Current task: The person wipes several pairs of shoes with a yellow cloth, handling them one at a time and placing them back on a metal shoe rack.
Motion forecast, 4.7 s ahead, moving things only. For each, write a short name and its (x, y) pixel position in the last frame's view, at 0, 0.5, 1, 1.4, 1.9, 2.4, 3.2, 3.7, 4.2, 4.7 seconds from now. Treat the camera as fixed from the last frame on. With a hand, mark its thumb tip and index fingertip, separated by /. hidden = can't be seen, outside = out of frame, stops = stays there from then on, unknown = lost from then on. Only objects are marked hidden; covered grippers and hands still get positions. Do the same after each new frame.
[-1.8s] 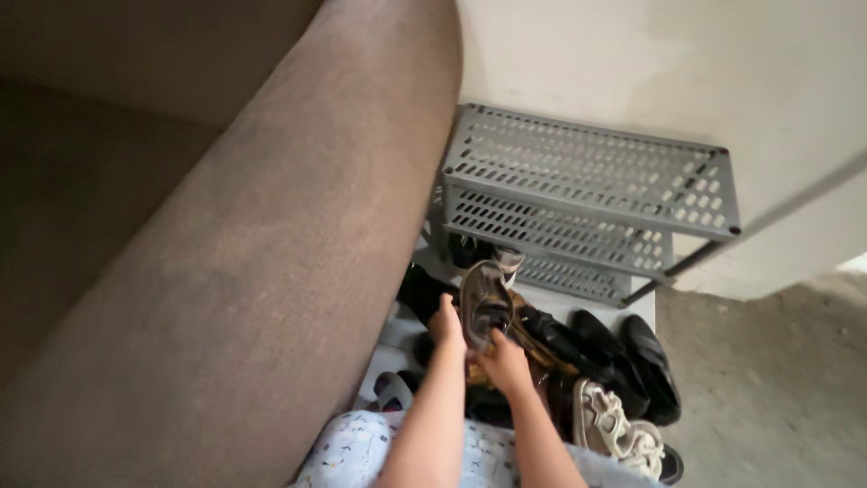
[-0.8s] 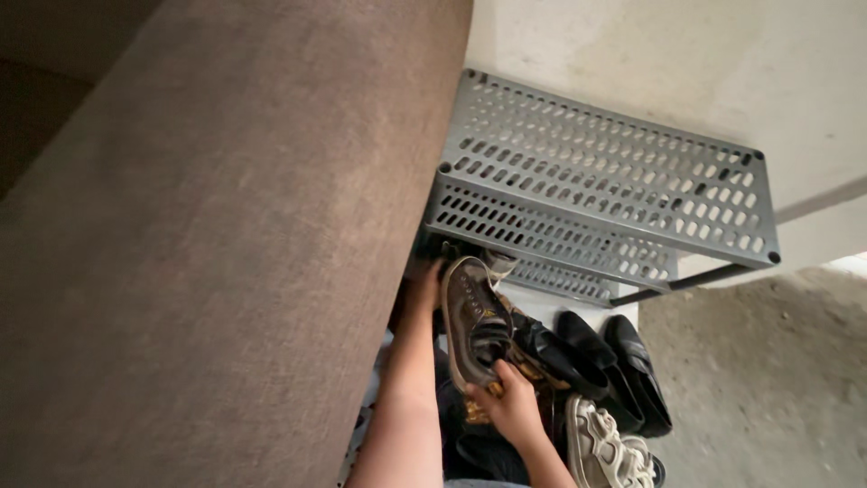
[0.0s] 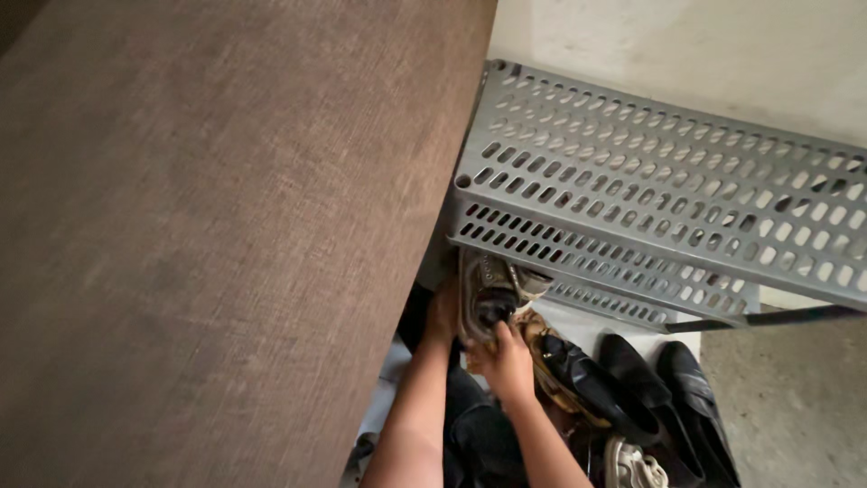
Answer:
gray-brown lace-up sneaker: (489, 289) (480, 286) (482, 282) (477, 272) (473, 273) (473, 284) (476, 277) (476, 274) (482, 274) (482, 263)
yellow patterned cloth: (478, 357) (472, 323) (485, 319) (505, 338) (501, 340) (511, 340) (478, 302) (478, 299) (513, 331) (524, 333)
left hand: (473, 296)/(471, 279) (472, 308)/(458, 275) (482, 310)/(458, 277) (499, 295)/(502, 268) (492, 288)/(487, 274) (476, 315)/(448, 281) (469, 282)/(455, 257) (467, 285)/(450, 255) (476, 290)/(451, 258) (501, 270)/(481, 240)
right hand: (472, 346)/(491, 330) (466, 311)/(487, 292) (478, 310)/(503, 287) (499, 335)/(523, 310) (499, 331)/(518, 310) (507, 333)/(528, 319) (480, 286)/(493, 265) (486, 290)/(482, 267) (523, 316)/(546, 299) (518, 330)/(530, 296)

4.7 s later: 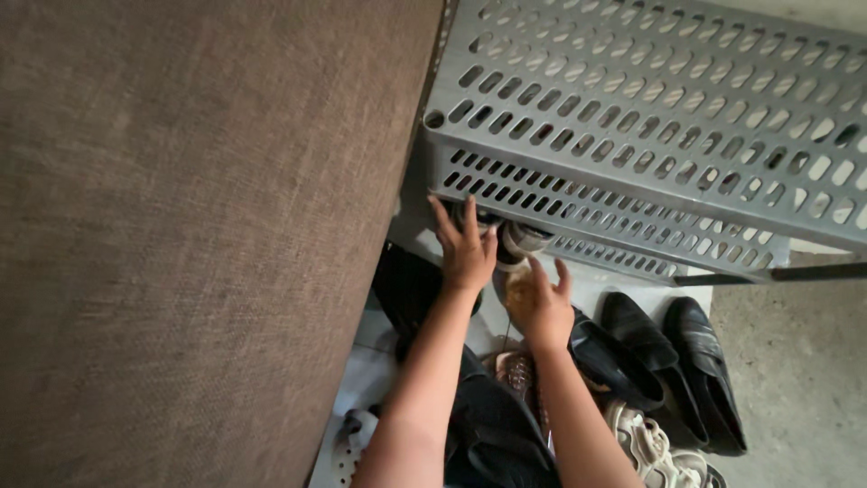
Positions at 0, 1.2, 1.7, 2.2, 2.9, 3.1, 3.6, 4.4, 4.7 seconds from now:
gray-brown lace-up sneaker: (474, 218) (456, 263) stops
yellow patterned cloth: (520, 293) (688, 376) (586, 374) (566, 370) (729, 414) (806, 447) outside outside outside
black flat shoe with bow: (616, 362) (616, 362) (587, 339) (570, 317) (847, 470) outside (596, 479) outside (571, 468)
left hand: (494, 225)/(469, 193) (538, 305)/(534, 274) (530, 405)/(554, 376) (488, 363)/(515, 352) (489, 384)/(521, 363) (503, 368)/(530, 351) (562, 416)/(546, 329) (497, 381)/(578, 387) (500, 372)/(552, 358)
right hand: (514, 290)/(527, 253) (750, 371)/(716, 354) (595, 352)/(617, 331) (586, 331)/(588, 331) (785, 429)/(772, 396) outside (557, 470)/(565, 450) outside outside

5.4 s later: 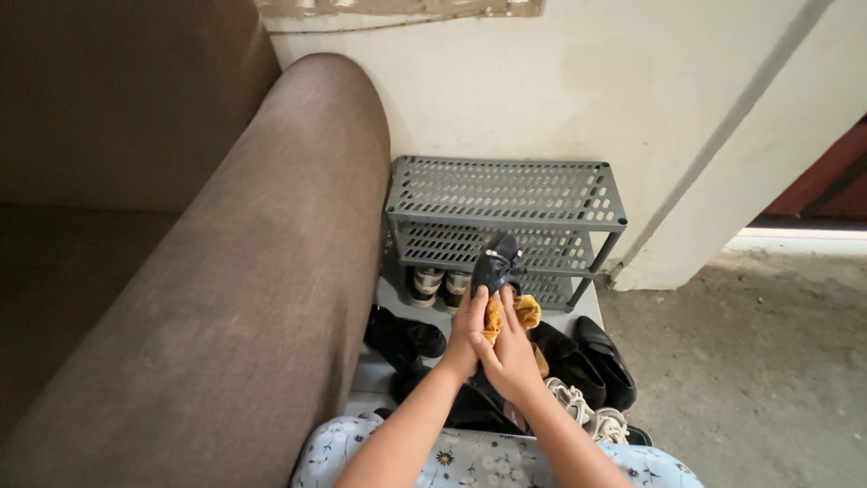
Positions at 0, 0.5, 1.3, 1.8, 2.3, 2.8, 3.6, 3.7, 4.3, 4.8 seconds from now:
yellow patterned cloth: (511, 316) (574, 309) (542, 339) (542, 346) (477, 327) (509, 311) (581, 314) (584, 298) (565, 327) (512, 267)
black flat shoe with bow: (497, 278) (486, 312) (486, 316) (489, 329) (462, 288) (478, 291) (467, 307) (478, 312) (538, 319) (510, 314)
left hand: (479, 293)/(491, 281) (452, 280)/(498, 290) (473, 287)/(501, 298) (465, 294)/(498, 297) (453, 283)/(478, 299) (475, 301)/(482, 298) (461, 288)/(454, 278) (481, 303)/(472, 281) (520, 349)/(535, 304) (501, 332)/(497, 302)
right hand: (476, 335)/(497, 293) (595, 303)/(586, 279) (549, 302)/(547, 302) (548, 306)/(545, 297) (477, 361)/(464, 324) (491, 336)/(488, 303) (612, 312)/(616, 301) (608, 305)/(608, 295) (583, 299)/(585, 282) (541, 305)/(543, 284)

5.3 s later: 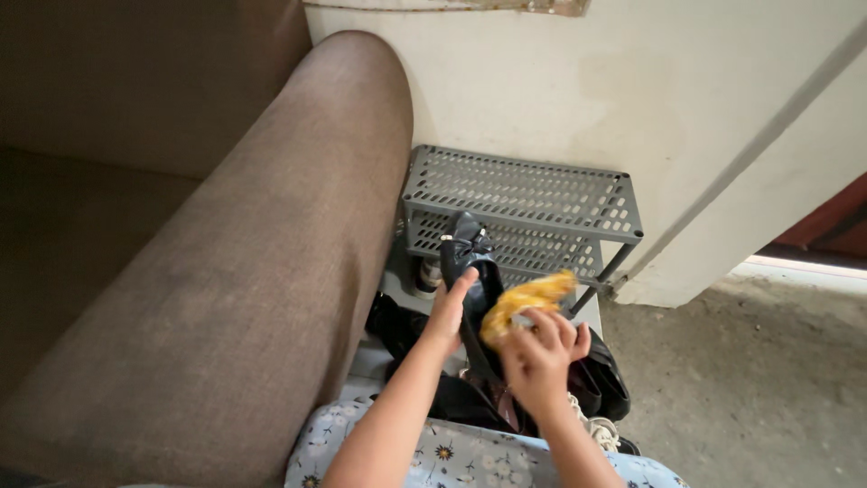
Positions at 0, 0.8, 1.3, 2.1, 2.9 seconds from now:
yellow patterned cloth: (526, 302) (495, 306) (525, 313) (519, 349) (506, 344)
black flat shoe with bow: (475, 285) (477, 283) (502, 294) (468, 298) (484, 296)
left hand: (468, 273)/(475, 268) (450, 268)/(470, 265) (492, 295)/(495, 282) (445, 277)/(462, 266) (456, 276)/(479, 279)
right hand: (510, 342)/(515, 331) (490, 352)/(478, 324) (497, 332)/(500, 298) (539, 328)/(525, 310) (471, 361)/(468, 346)

